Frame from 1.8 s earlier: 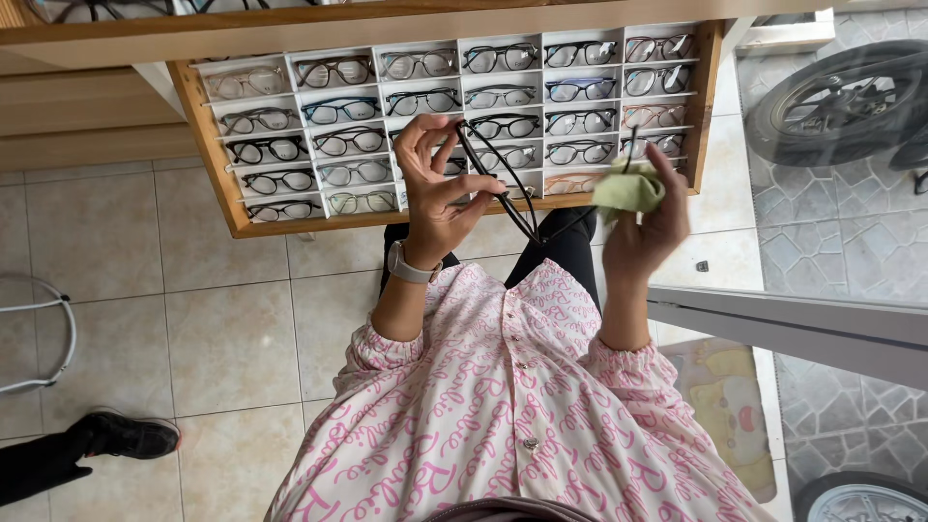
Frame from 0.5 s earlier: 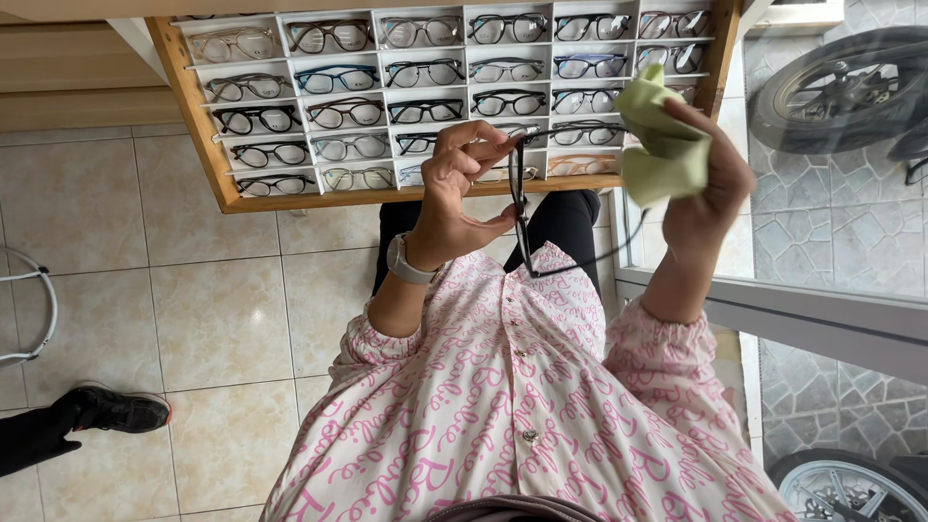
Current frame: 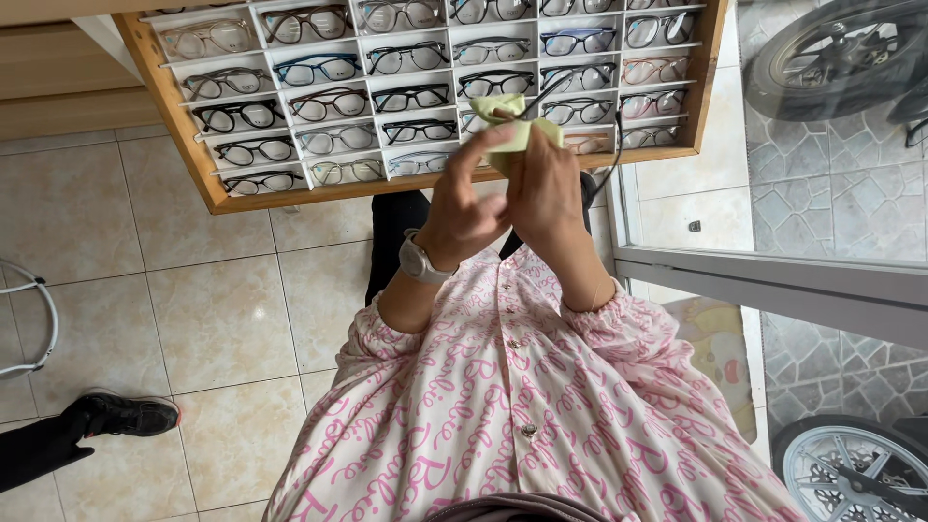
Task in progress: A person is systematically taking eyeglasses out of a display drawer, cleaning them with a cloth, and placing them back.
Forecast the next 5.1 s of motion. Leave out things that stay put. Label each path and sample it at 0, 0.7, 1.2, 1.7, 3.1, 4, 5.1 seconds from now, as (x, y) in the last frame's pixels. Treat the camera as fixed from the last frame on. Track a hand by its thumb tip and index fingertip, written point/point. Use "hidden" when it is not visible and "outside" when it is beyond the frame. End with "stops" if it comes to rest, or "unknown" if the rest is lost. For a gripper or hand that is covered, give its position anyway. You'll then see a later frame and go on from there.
light green cleaning cloth: (515, 130) (558, 244) (631, 152) (628, 123) (545, 191) (564, 219) (538, 212)
black-framed eyeglasses: (544, 138) (500, 188) (478, 194) (523, 217) (544, 179) (539, 209) (537, 192)
left hand: (530, 192)/(517, 190) (505, 195)/(422, 128) (479, 198)/(419, 136) (531, 229)/(536, 212) (538, 228)/(532, 236) (529, 242)/(543, 261) (498, 191)/(529, 178)
right hand: (514, 150)/(519, 155) (560, 252)/(560, 259) (658, 169)/(641, 138) (657, 129)/(640, 131) (534, 202)/(598, 122) (588, 231)/(566, 171) (542, 246)/(524, 213)

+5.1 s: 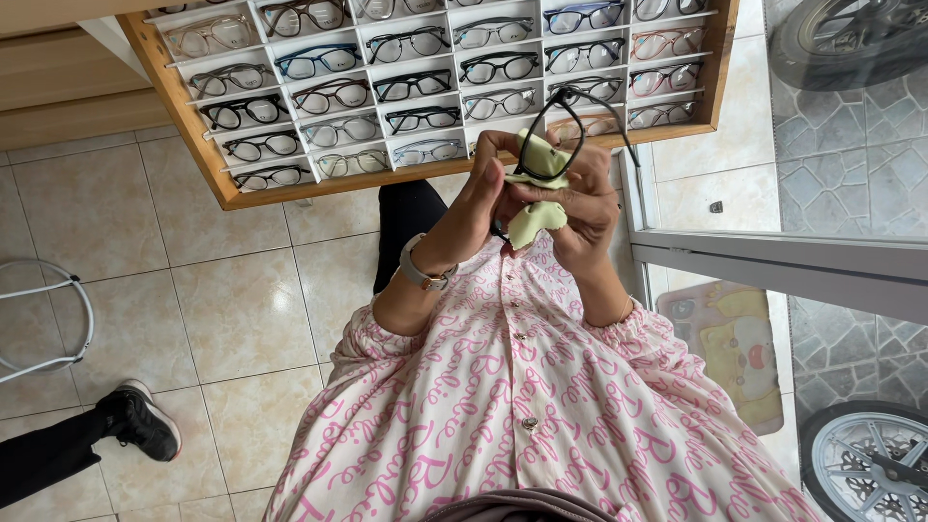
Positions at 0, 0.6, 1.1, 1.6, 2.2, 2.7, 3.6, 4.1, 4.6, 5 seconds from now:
light green cleaning cloth: (538, 191) (555, 167) (532, 174) (540, 170) (550, 165) (608, 90) (550, 150) (538, 161) (524, 162) (552, 160)
black-framed eyeglasses: (536, 171) (554, 141) (514, 135) (471, 111) (535, 137) (491, 132) (502, 138) (516, 138) (470, 129) (487, 132)
left hand: (495, 171)/(529, 157) (534, 182)/(551, 168) (492, 142)/(528, 126) (471, 129)/(497, 119) (499, 174)/(551, 158) (478, 159)/(520, 148) (508, 173)/(533, 134) (500, 170)/(523, 143) (486, 171)/(503, 123) (494, 171)/(522, 153)
right hand: (542, 227)/(523, 194) (546, 172)/(558, 168) (533, 181)/(548, 184) (547, 196)/(564, 187) (536, 153)/(543, 162) (626, 143)/(622, 104) (536, 157)/(571, 128) (533, 193)/(549, 108) (512, 179)/(544, 119) (538, 164)/(558, 120)

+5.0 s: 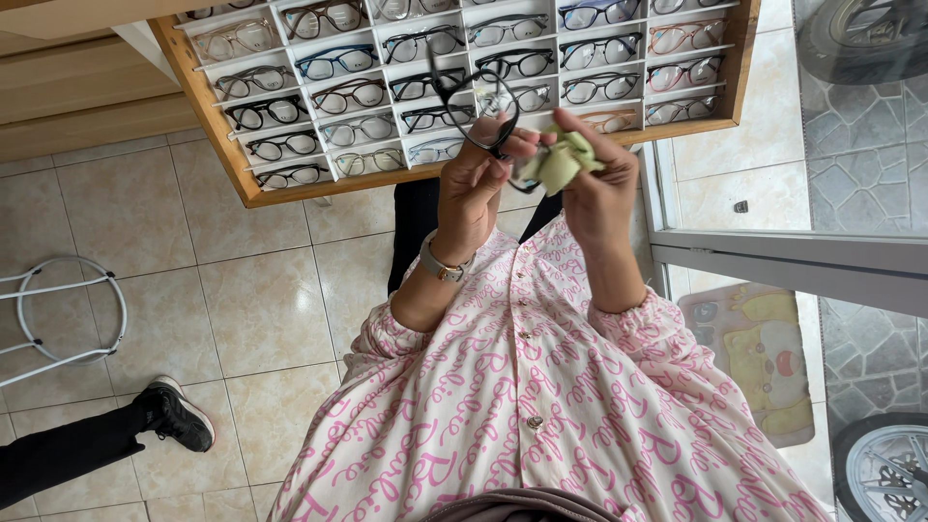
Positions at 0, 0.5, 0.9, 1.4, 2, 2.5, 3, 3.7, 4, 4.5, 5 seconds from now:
light green cleaning cloth: (563, 161) (564, 119) (563, 123) (557, 139) (565, 159) (527, 179) (554, 166) (587, 151) (522, 112) (590, 138) (540, 192)
black-framed eyeglasses: (496, 133) (532, 141) (528, 143) (530, 151) (495, 131) (461, 137) (493, 107) (390, 171) (443, 204) (462, 192) (464, 168)
left hand: (501, 172)/(530, 154) (523, 179)/(542, 194) (514, 181)/(534, 196) (512, 181)/(527, 200) (528, 182)/(514, 184) (456, 141)/(439, 103) (496, 170)/(454, 170) (403, 172)/(360, 138) (467, 220)/(439, 166) (478, 212)/(452, 179) (469, 171)/(440, 134)
right hand: (548, 165)/(568, 120) (531, 154)/(597, 41) (574, 134)/(584, 89) (556, 156)/(567, 125) (547, 209)/(543, 134) (534, 193)/(505, 161) (451, 130)/(449, 131) (571, 160)/(590, 156) (527, 138)/(509, 94) (606, 153)/(584, 116) (524, 195)/(528, 139)

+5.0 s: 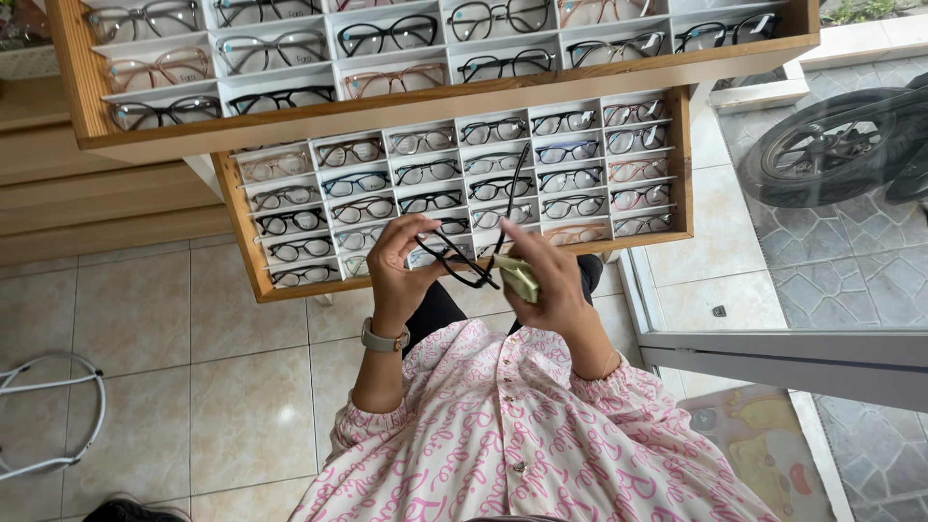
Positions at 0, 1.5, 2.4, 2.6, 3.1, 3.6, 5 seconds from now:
light green cleaning cloth: (518, 276) (629, 150) (619, 176) (648, 162) (766, 95) (737, 77) (546, 195)
black-framed eyeglasses: (457, 258) outside outside stops
dark maroon-framed eyeglasses: hidden outside outside outside outside outside (448, 225)
left hand: (461, 262)/(438, 233) (669, 20)/(641, 13) outside outside outside outside (464, 232)/(447, 224)
right hand: (506, 280)/(506, 234) (610, 160)/(638, 123) (608, 176)/(610, 166) (636, 163)/(639, 121) (753, 144)/(899, 46) (709, 106)/(764, 22) (536, 183)/(536, 185)

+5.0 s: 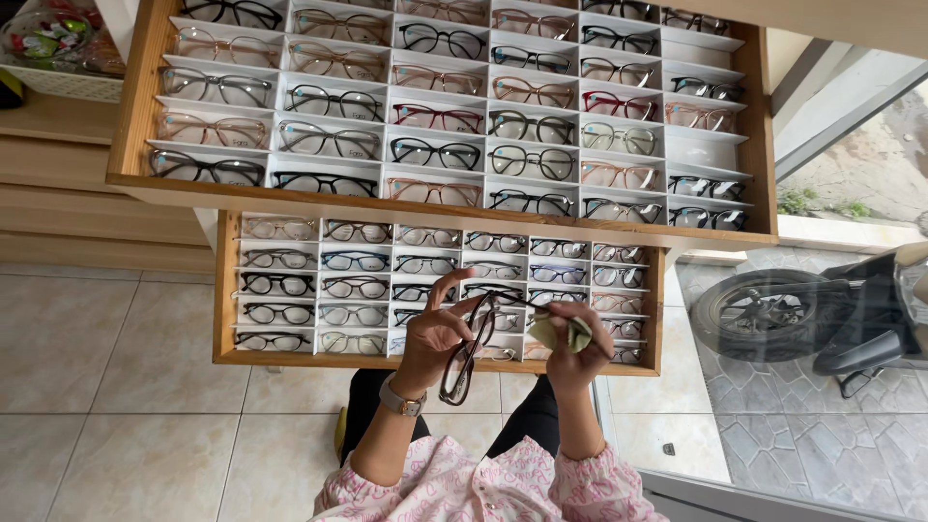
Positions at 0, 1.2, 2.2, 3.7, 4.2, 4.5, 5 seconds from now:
light green cleaning cloth: (563, 334) (570, 341) (488, 450) (600, 325) (506, 345) (521, 339) (537, 356)
dark maroon-framed eyeglasses: (471, 345) (426, 340) (459, 383) (413, 346) (484, 354) (500, 358) (519, 382)
left hand: (485, 355)/(470, 344) (425, 338)/(359, 324) (458, 380)/(411, 338) (432, 366)/(448, 352) (487, 401)/(486, 389) (509, 400)/(505, 396) (523, 418)/(517, 409)
right hand: (556, 321)/(553, 321) (569, 341)/(576, 326) (523, 428)/(502, 441) (576, 331)/(597, 290) (489, 367)/(543, 298) (529, 351)/(552, 320) (533, 378)/(555, 345)

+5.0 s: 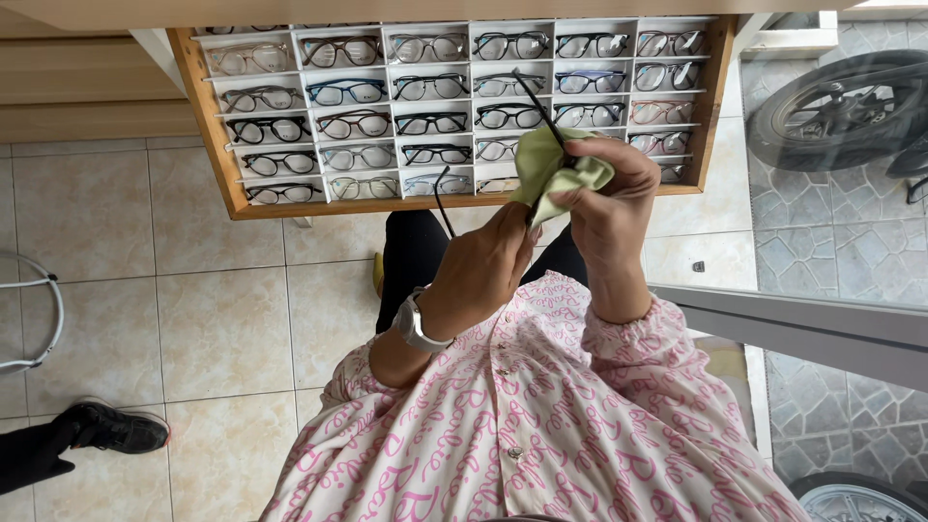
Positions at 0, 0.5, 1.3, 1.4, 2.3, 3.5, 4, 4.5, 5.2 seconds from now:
light green cleaning cloth: (555, 170) (550, 186) (544, 193) (558, 190) (545, 232) (547, 189) (554, 201) (569, 214) (524, 210)
dark maroon-framed eyeglasses: (534, 200) (526, 207) (526, 199) (506, 189) (509, 203) (531, 195) (528, 210) (517, 201) (546, 286)
left hand: (538, 239)/(532, 231) (535, 233)/(531, 222) (507, 216)/(505, 217) (486, 210)/(499, 204) (514, 226)/(534, 199) (515, 222)/(543, 223) (520, 229)/(537, 253) (528, 250)/(508, 245) (546, 317)/(559, 308)
right hand: (551, 196)/(578, 153) (543, 219)/(586, 155) (550, 219)/(573, 169) (581, 228)/(579, 152) (550, 211)/(561, 207) (557, 216)/(586, 150) (578, 201)/(591, 160) (625, 186)/(632, 124) (556, 193)/(526, 207)

